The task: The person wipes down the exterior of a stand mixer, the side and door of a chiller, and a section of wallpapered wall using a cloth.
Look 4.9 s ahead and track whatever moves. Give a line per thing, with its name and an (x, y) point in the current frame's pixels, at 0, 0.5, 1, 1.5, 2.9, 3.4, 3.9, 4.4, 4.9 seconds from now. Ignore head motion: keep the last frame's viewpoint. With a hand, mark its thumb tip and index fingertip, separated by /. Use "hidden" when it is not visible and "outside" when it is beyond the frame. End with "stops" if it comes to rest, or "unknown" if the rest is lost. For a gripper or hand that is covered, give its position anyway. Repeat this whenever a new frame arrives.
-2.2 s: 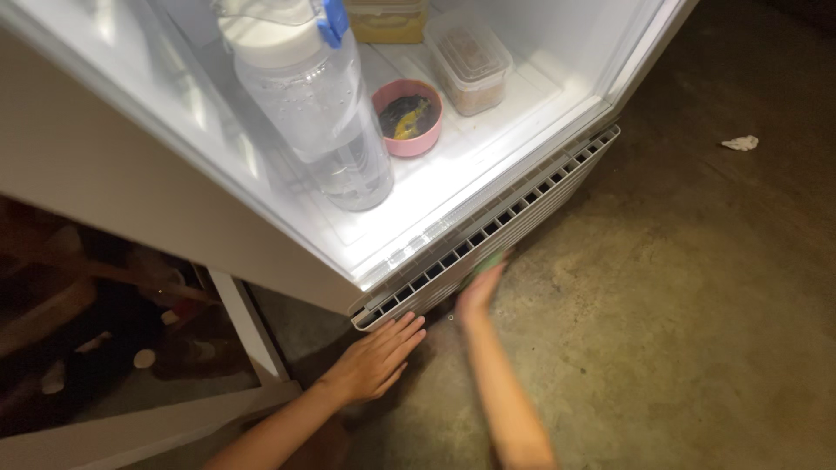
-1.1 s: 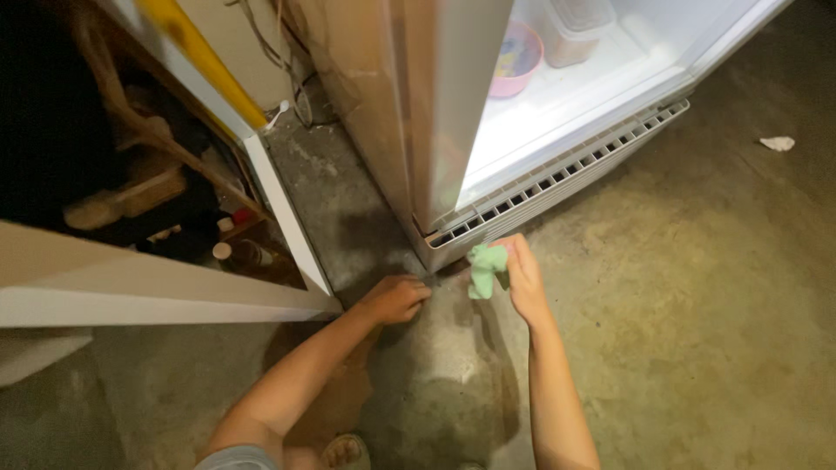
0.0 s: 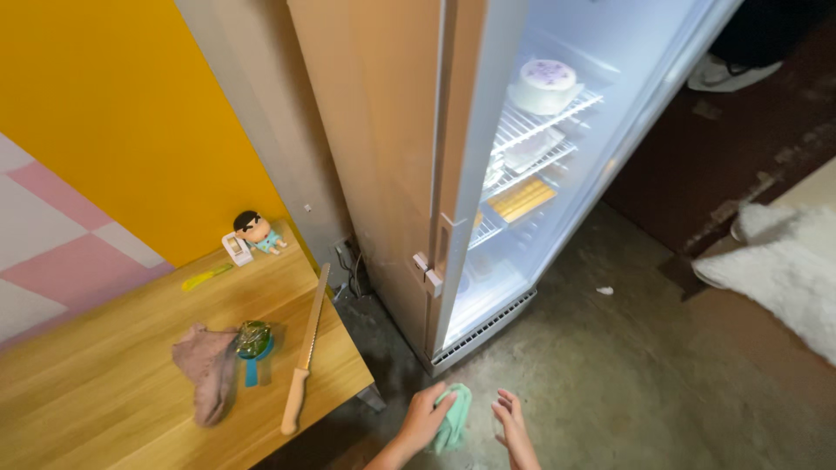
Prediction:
light green cloth: (452, 418) (614, 388) (743, 309) outside outside outside outside outside outside
left hand: (456, 395)/(448, 396) (652, 404)/(653, 402) (669, 273)/(676, 255) (541, 98)/(527, 67) outside outside outside outside outside
right hand: (497, 401)/(500, 388) (626, 359)/(595, 345) (786, 288)/(738, 263) outside outside unknown

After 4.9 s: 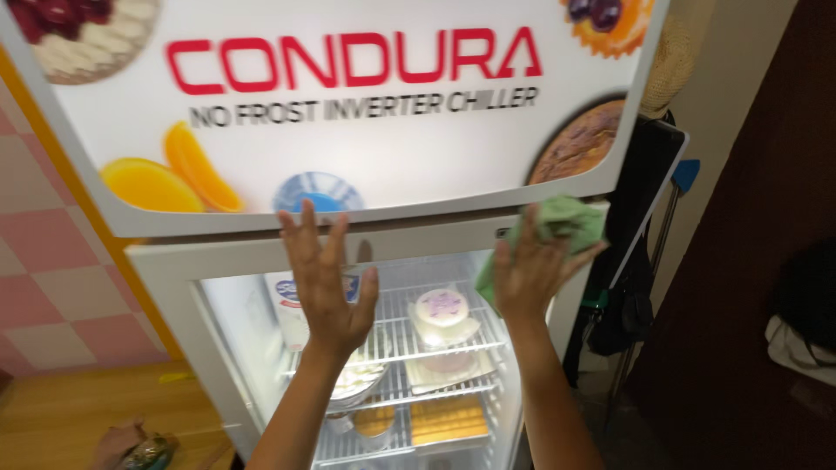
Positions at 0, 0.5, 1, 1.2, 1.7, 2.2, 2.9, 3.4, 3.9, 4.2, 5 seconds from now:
light green cloth: (551, 238) (527, 304) (515, 150) (547, 304) (505, 269) (566, 362) (569, 451) outside outside hidden hidden
left hand: (366, 267)/(331, 223) (544, 245)/(541, 200) (553, 240)/(511, 207) (561, 240)/(507, 206) (551, 243)/(498, 211) (521, 339)/(494, 319) (563, 355)/(530, 327) outside outside unknown
right hand: (483, 250)/(509, 210) (529, 280)/(534, 256) (530, 200)/(510, 173) (533, 284)/(514, 263) (500, 269)/(482, 260) (534, 329)/(519, 307) (583, 428)/(559, 423) outside/(804, 468) unknown

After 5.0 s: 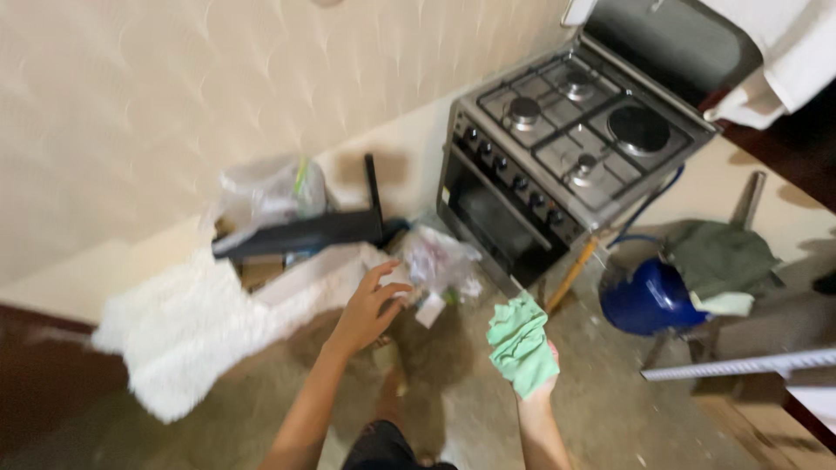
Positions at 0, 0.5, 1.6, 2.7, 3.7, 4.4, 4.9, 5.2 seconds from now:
light green cloth: (522, 343) (465, 218) (440, 120) (426, 102) (429, 82) (408, 129) (438, 132) (430, 126)
left hand: (400, 302)/(409, 287) (367, 134)/(370, 94) (387, 107)/(396, 87) (382, 118)/(385, 101) (379, 138)/(370, 114) (378, 129)/(365, 103) (379, 134)/(365, 111) (383, 117)/(373, 98)
right hand: (544, 334)/(525, 309) (493, 206)/(471, 192) (435, 108)/(439, 107) (418, 109)/(427, 100) (419, 89)/(427, 82) (403, 134)/(408, 128) (425, 131)/(429, 128) (404, 135)/(406, 132)

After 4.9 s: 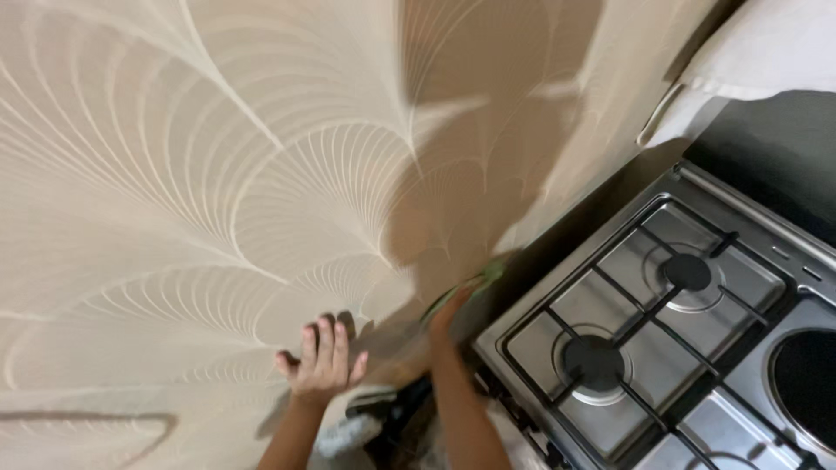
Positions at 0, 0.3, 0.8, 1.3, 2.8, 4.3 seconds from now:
light green cloth: (470, 285) (457, 271) (314, 233) (439, 343) hidden hidden
left hand: (362, 352)/(334, 318) (367, 327)/(346, 300) (368, 327)/(347, 300) outside/(411, 440) unknown
right hand: (449, 288)/(456, 274) (415, 294)/(420, 279) (413, 249)/(416, 231) (474, 331)/(447, 315) unknown

